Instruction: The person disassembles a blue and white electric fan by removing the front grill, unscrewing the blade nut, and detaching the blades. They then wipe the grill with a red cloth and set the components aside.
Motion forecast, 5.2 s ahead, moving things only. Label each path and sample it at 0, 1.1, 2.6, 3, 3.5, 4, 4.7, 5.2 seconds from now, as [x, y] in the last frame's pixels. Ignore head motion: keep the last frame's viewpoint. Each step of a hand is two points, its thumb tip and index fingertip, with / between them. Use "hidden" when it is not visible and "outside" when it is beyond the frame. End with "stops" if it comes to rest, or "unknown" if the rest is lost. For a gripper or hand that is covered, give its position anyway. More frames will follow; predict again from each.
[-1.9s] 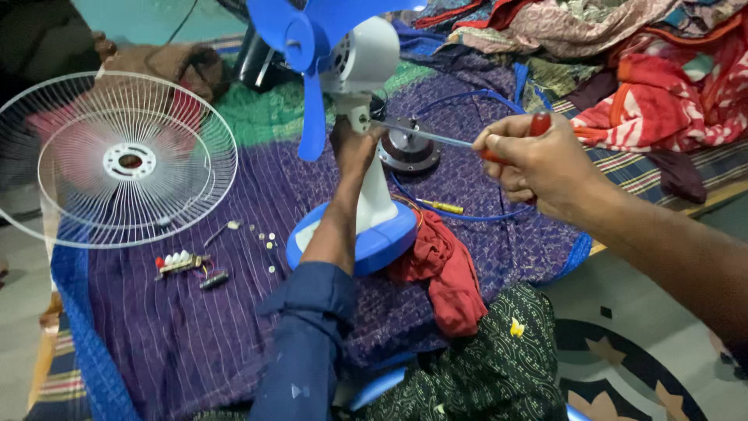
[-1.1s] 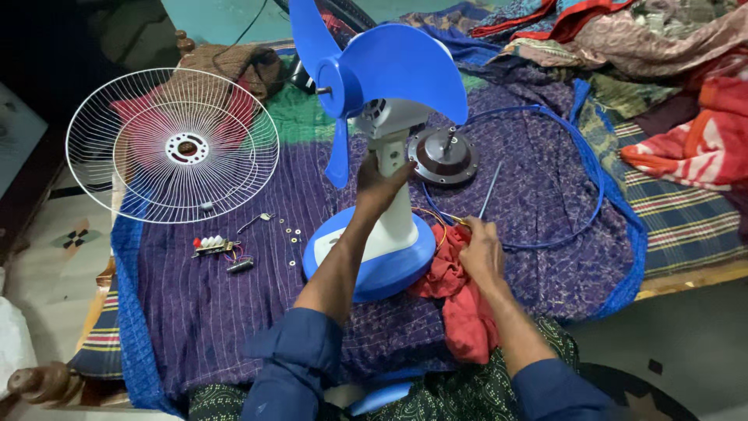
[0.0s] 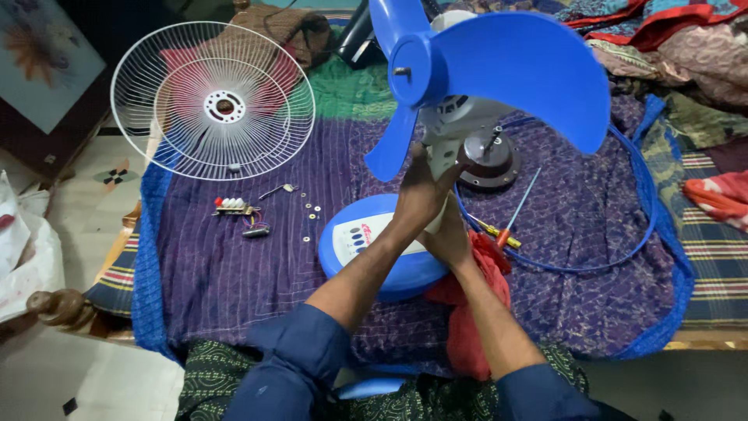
blue and white table fan: [435, 187] [401, 230] [385, 241] [387, 238] [387, 238] [387, 238] [378, 239] [356, 239]
left hand: [462, 168]/[436, 145] [405, 195]/[402, 193] [382, 211]/[374, 198] [431, 415]/[456, 364] [423, 319]/[425, 289] [392, 240]/[384, 226] [396, 210]/[373, 185] [366, 209]/[353, 188]
right hand: [409, 226]/[434, 182] [417, 262]/[397, 244] [413, 242]/[400, 240] [410, 247]/[402, 245] [476, 217]/[478, 209] [483, 222]/[502, 209] [479, 227]/[494, 221] [492, 229]/[503, 213]

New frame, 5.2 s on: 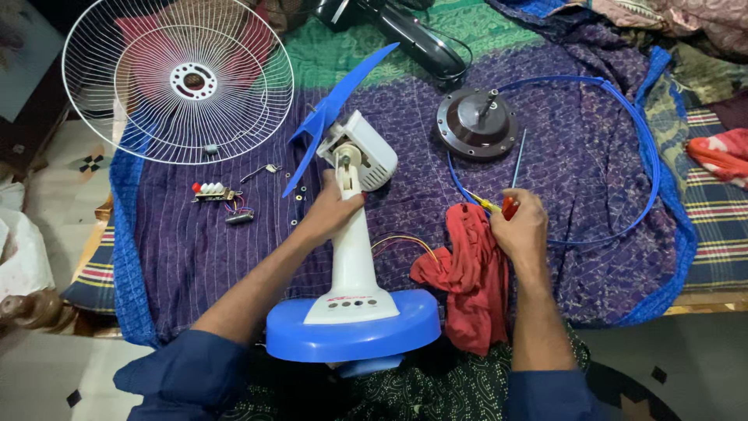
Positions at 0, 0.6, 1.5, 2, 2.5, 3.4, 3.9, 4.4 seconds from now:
blue and white table fan: [351, 228] [360, 179] [346, 194] [334, 245] [348, 259] [341, 264] stops
red T-handle screwdriver: [513, 187] [515, 189] [514, 187] [513, 189] [516, 188] [432, 244] [425, 235] [423, 233]
left hand: [359, 196]/[344, 173] [378, 146]/[362, 115] [374, 179]/[377, 156] [350, 211]/[338, 183] [347, 226]/[340, 202] [326, 228]/[316, 207] [318, 236]/[316, 214] [301, 228]/[318, 213]
right hand: [496, 211]/[508, 193] [497, 215]/[504, 196] [496, 219]/[499, 199] [498, 212]/[514, 193] [519, 203]/[528, 189] [503, 267]/[499, 254] [497, 261]/[493, 246] [497, 253]/[491, 240]

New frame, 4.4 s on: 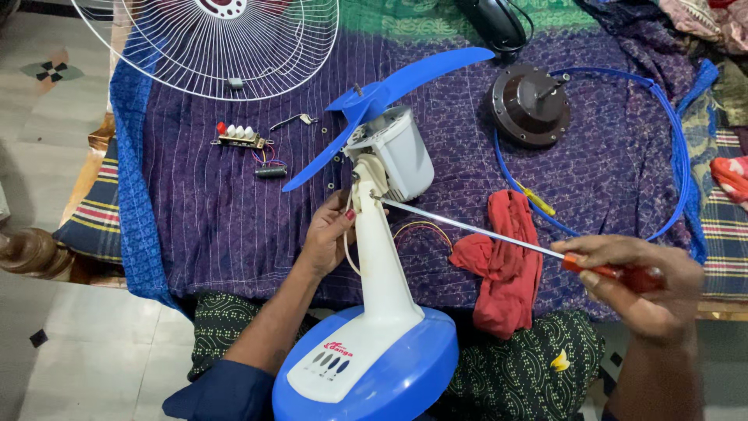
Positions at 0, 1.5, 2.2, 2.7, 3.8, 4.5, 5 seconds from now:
red T-handle screwdriver: [538, 249] [529, 212] [511, 226] [516, 222] [496, 179] [495, 180] [482, 197]
right hand: [588, 272]/[588, 260] [574, 231]/[592, 196] [594, 307]/[592, 248] [601, 282]/[568, 238] [551, 136]/[553, 155] [631, 111]/[580, 135] [588, 159]/[517, 134]

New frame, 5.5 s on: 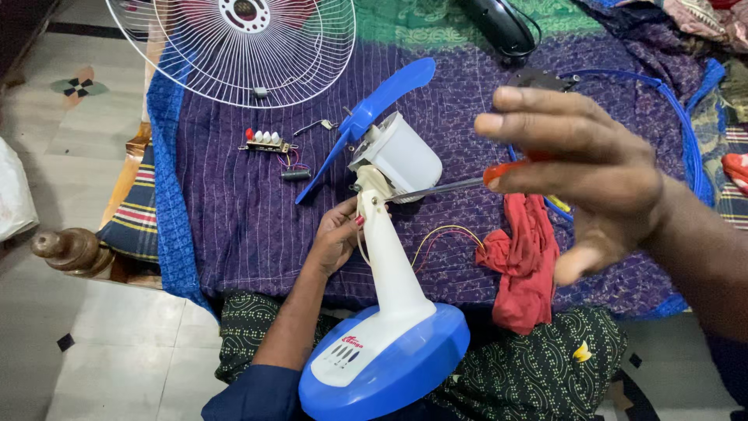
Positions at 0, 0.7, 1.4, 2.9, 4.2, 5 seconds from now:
blue and white table fan: [385, 243] [384, 240] [389, 248] [387, 247] [389, 245] [472, 97]
red T-handle screwdriver: [473, 182] [458, 159] [504, 195] [504, 219] [595, 188] [554, 192]
left hand: [363, 218]/[373, 196] [370, 226]/[377, 197] [372, 225]/[377, 196] [394, 229]/[371, 195] [405, 214]/[380, 188] [494, 85]/[468, 26]
right hand: [568, 287]/[503, 188] [497, 240]/[490, 160] [597, 221]/[522, 199] [559, 245]/[521, 241] [609, 216]/[602, 202] [545, 218]/[551, 203]

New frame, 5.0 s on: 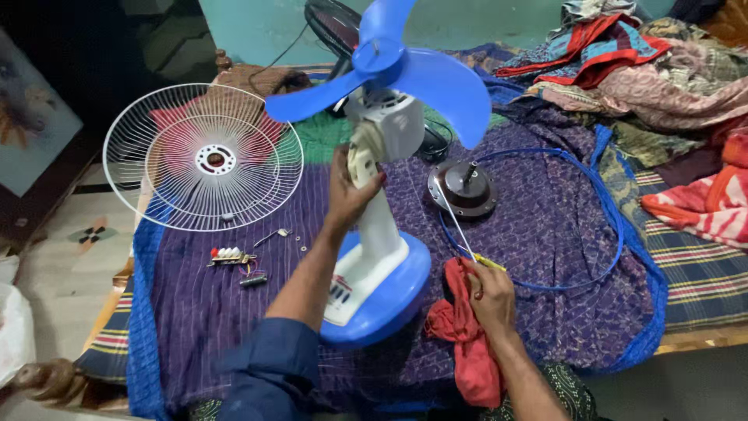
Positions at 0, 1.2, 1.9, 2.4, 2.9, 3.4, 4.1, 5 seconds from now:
blue and white table fan: [370, 187] [391, 211] [399, 208] [396, 207] [391, 210] [388, 219] [392, 224] [400, 233]
red T-handle screwdriver: [469, 250] [443, 253] stops
left hand: [383, 177]/[356, 142] [410, 221]/[390, 204] [413, 220]/[402, 202] [409, 220]/[402, 205] [411, 221]/[402, 205] [409, 241]/[395, 209] [410, 256]/[388, 222] [407, 262]/[381, 224]
right hand: [470, 274]/[470, 261] [476, 164]/[464, 152] [483, 143]/[441, 140] [483, 122]/[455, 123] [468, 111]/[450, 104] [463, 114]/[438, 107] [482, 132]/[459, 123] [443, 272]/[443, 259]

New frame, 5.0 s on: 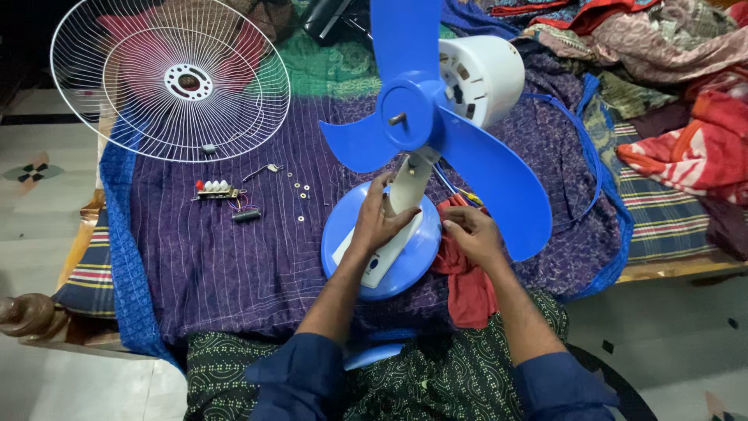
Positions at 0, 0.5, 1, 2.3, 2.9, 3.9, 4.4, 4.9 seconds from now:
blue and white table fan: [411, 181] [410, 184] [409, 176] [405, 171] [410, 171] [397, 165] [386, 168] [386, 165]
red T-handle screwdriver: [457, 199] hidden hidden [495, 264] [527, 290] [549, 274] [563, 260] [569, 261]
left hand: [418, 212]/[392, 172] [425, 203]/[389, 162] [434, 175]/[417, 167] [430, 162]/[418, 161] [435, 162]/[425, 159] [425, 160]/[408, 143] [409, 156]/[399, 149] [408, 156]/[394, 146]
right hand: [448, 222]/[448, 210] [465, 212]/[466, 203] [459, 211]/[458, 203] [516, 276]/[506, 265] [548, 313]/[538, 299] [568, 285]/[558, 279] [580, 274]/[573, 269] [574, 285]/[566, 272]

